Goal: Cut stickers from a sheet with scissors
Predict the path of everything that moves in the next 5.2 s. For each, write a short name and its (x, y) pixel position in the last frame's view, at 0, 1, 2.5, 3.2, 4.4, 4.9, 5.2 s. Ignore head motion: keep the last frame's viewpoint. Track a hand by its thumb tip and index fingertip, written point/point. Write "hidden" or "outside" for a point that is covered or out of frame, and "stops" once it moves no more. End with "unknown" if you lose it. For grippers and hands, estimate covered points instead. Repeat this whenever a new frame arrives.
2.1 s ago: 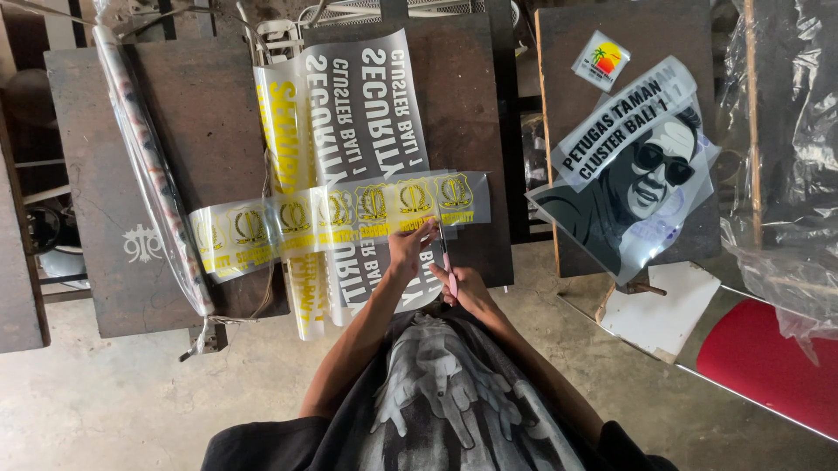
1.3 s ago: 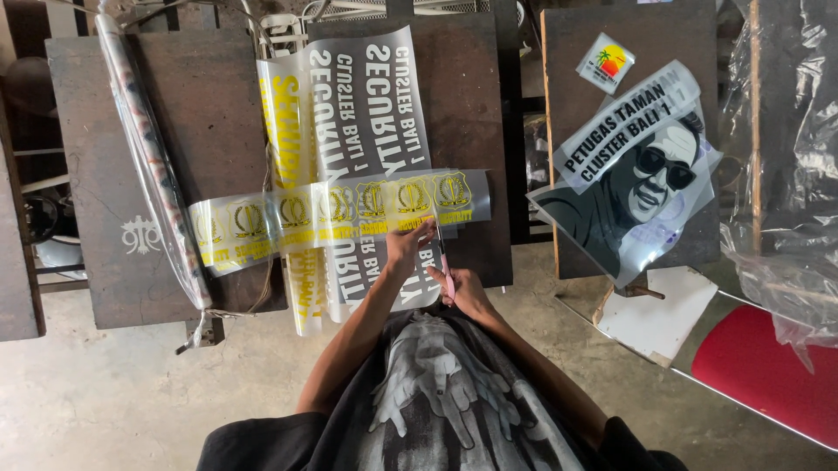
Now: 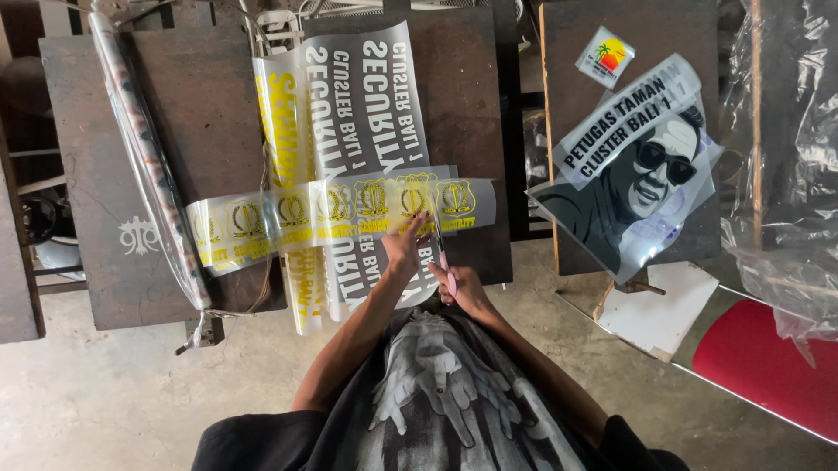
pink-handled scissors: (444, 259) (443, 257) (447, 255) (445, 246) (490, 196) (506, 198) (513, 196)
clear strip of yellow security badge stickers: (344, 217) (344, 214) (346, 216) (346, 214) (323, 212) stops
left hand: (427, 209)/(418, 213) (428, 214)/(417, 220) (436, 229)/(429, 234) (439, 227)/(431, 235) (471, 234)/(442, 217) (484, 237)/(455, 215) (485, 237)/(463, 217)
right hand: (426, 264)/(440, 284) (426, 263)/(441, 283) (429, 257)/(448, 276) (425, 247)/(445, 269) (480, 216)/(491, 226) (479, 219)/(504, 224) (486, 220)/(507, 223)

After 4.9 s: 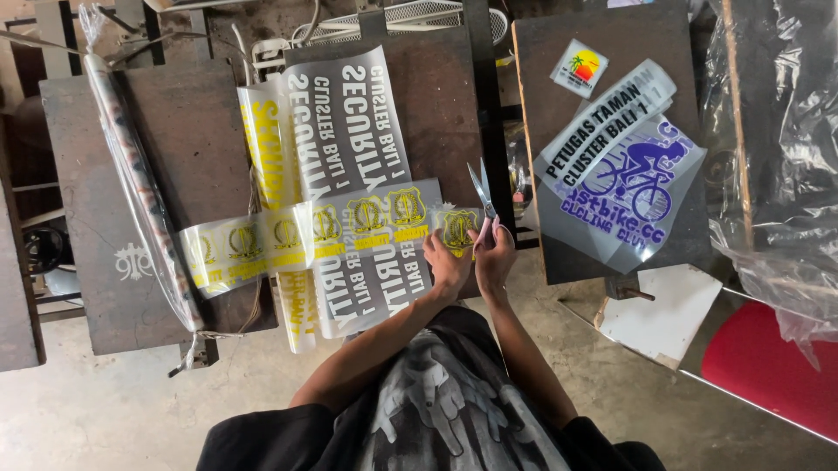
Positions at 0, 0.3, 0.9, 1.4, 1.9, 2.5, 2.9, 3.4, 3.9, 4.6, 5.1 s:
pink-handled scissors: (488, 209) (497, 207) (505, 121) (489, 122) (487, 150) (481, 203) (488, 207) (488, 203) (485, 207) (492, 259) (460, 275)
clear strip of yellow security badge stickers: (310, 232) (310, 232) (313, 232) (312, 231) (309, 233) (328, 234) (337, 232) stops
cut yellow security badge sticker pieces: (457, 229) (467, 228) (463, 161) (456, 153) stops
left hand: (470, 249)/(441, 228) (471, 249)/(449, 230) (429, 232)/(429, 208) (434, 240)/(426, 204) (427, 235)/(416, 204) (404, 252)/(430, 264) (406, 248)/(406, 245) (405, 241)/(405, 238) (405, 241)/(409, 239) (432, 232)/(433, 228) (434, 236)/(435, 232)
right hand: (464, 231)/(489, 235) (472, 232)/(492, 234) (478, 154)/(493, 147) (469, 146)/(486, 143) (457, 177)/(478, 179) (446, 229)/(462, 231) (460, 232)/(477, 233) (459, 223)/(476, 223) (455, 224)/(471, 225) (474, 267)/(486, 290) (448, 282)/(451, 298)

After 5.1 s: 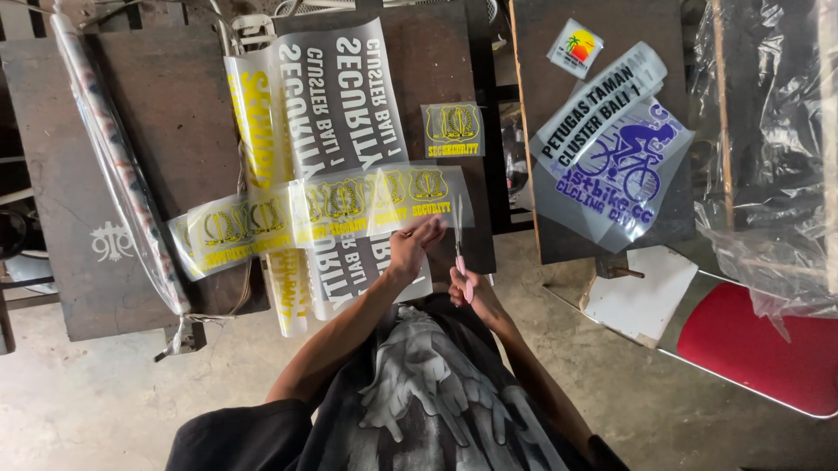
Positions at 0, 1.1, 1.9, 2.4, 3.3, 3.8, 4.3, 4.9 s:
pink-handled scissors: (460, 259) (458, 266) (458, 263) (461, 260) (465, 252) (492, 228) (471, 211) (519, 218)
clear strip of yellow security badge stickers: (330, 211) (328, 215) (331, 217) (334, 221) (329, 225) (320, 221) (314, 217) (313, 218)
left hand: (434, 220)/(434, 216) (434, 232)/(433, 228) (445, 240)/(442, 240) (454, 249)/(445, 249) (447, 258)/(442, 253) (440, 252)/(436, 247) (436, 237)/(433, 239) (433, 241)/(432, 239)
right hand: (448, 266)/(450, 282) (443, 279)/(454, 295) (443, 270)/(454, 290) (444, 263)/(456, 285) (446, 258)/(462, 282) (466, 241)/(489, 259) (457, 224)/(470, 233) (503, 230)/(509, 239)

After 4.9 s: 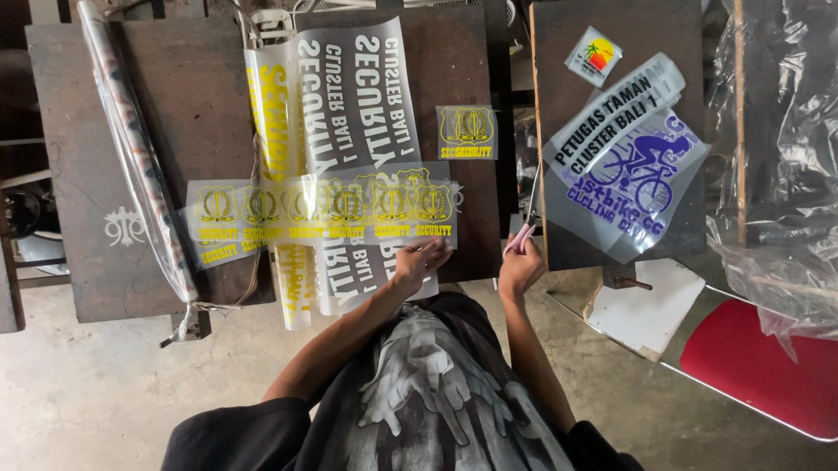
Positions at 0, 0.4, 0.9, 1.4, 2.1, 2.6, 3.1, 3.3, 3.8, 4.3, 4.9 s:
pink-handled scissors: (529, 222) (485, 207) (508, 202) (479, 270) (448, 261) (448, 264) (449, 265) (451, 262) (450, 261) stops
clear strip of yellow security badge stickers: (323, 212) (336, 210) (353, 205) (358, 194) (350, 206) (351, 209) (352, 208) (354, 213) stops
left hand: (442, 241)/(441, 239) (458, 237)/(457, 239) (434, 219)/(434, 217) (439, 202)/(436, 204) (439, 222)/(434, 226) (438, 223)/(434, 227) (438, 223)/(435, 227) (441, 228)/(438, 233) (441, 227)/(437, 232) (444, 234)/(440, 240) (444, 235)/(441, 239)
right hand: (512, 234)/(517, 242) (459, 225)/(471, 220) (482, 222)/(500, 219) (468, 281)/(472, 312) (432, 267)/(443, 292) (430, 275)/(444, 294) (432, 274)/(446, 295) (433, 268)/(447, 290) (433, 271)/(449, 288) (432, 268)/(448, 289) (434, 263)/(447, 282)

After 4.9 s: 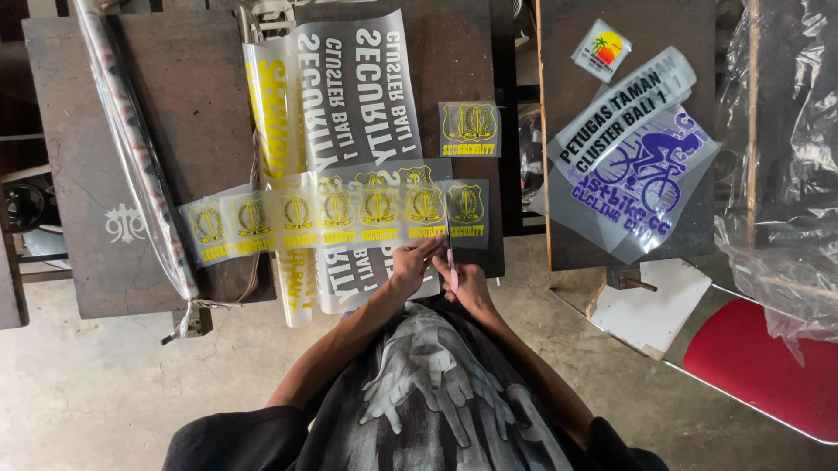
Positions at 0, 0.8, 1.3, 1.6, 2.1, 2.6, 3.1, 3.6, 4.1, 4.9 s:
pink-handled scissors: (450, 254) (450, 245) (447, 243) (447, 242) (453, 230) (481, 204) (497, 261) (462, 265) (454, 263) (452, 261)
clear strip of yellow security badge stickers: (356, 216) (358, 218) (338, 220) (333, 220) (332, 219) (368, 207) (375, 198) (382, 203) (375, 205) (379, 209)
left hand: (444, 233)/(441, 238) (440, 243)/(437, 246) (437, 243)/(434, 244) (434, 244)/(431, 245) (435, 243)/(431, 244) (424, 229)/(427, 229) (433, 203)/(433, 207) (444, 217)/(438, 222) (441, 222)/(433, 226) (444, 228)/(436, 233)
right hand: (434, 262)/(446, 282) (430, 251)/(445, 275) (427, 252)/(443, 273) (427, 253)/(445, 275) (432, 239)/(444, 261) (458, 221)/(466, 217) (474, 283)/(494, 297) (447, 269)/(456, 295) (437, 270)/(448, 294) (433, 272)/(448, 292)

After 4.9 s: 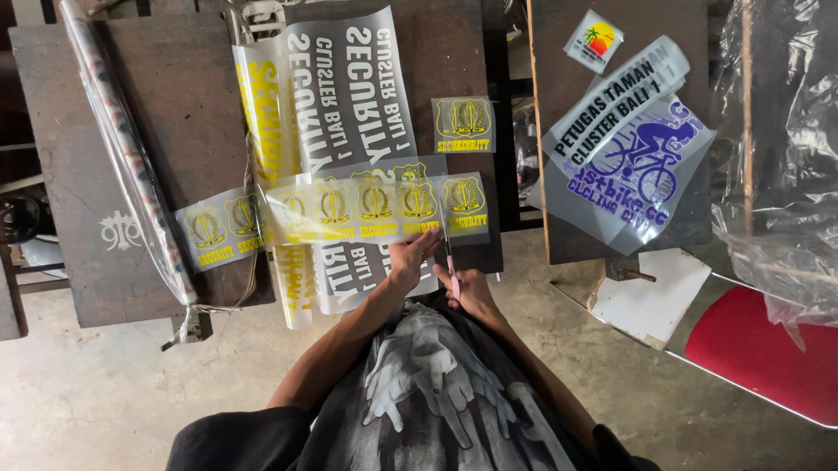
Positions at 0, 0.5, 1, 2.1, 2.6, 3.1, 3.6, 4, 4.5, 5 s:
pink-handled scissors: (449, 258) (451, 255) (454, 247) (445, 238) (446, 239) (456, 217) (490, 192) (502, 242) (467, 262) (451, 262)
clear strip of yellow security badge stickers: (375, 208) (378, 208) (367, 209) (352, 211) (351, 214) (351, 214) (389, 201) (383, 195) (386, 196) (393, 202)
left hand: (440, 225)/(432, 230) (444, 230)/(436, 235) (447, 238)/(439, 243) (432, 238)/(422, 238) (435, 237)/(424, 236) (434, 235)/(426, 233) (426, 221)/(419, 217) (435, 204)/(429, 208) (437, 208)/(428, 209) (432, 215)/(424, 216)
right hand: (431, 269)/(446, 289) (432, 265)/(448, 286) (437, 259)/(453, 280) (426, 250)/(444, 272) (427, 250)/(446, 272) (431, 228)/(443, 250) (466, 209)/(474, 199) (482, 264)/(503, 278) (456, 270)/(465, 297) (435, 272)/(448, 298)

